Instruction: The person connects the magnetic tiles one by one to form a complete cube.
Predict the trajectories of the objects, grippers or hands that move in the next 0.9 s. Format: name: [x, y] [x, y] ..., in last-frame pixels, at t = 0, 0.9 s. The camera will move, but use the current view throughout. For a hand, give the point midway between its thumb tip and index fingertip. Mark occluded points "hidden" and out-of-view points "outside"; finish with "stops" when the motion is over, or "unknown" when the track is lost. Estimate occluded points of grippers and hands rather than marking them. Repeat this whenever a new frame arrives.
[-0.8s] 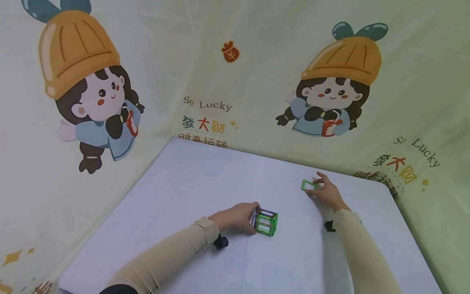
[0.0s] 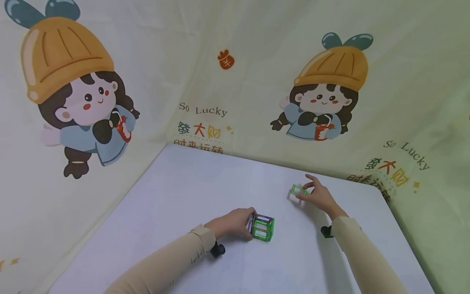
green square magnetic tile: [298, 192] [287, 200]
right hand: [302, 186] [290, 194]

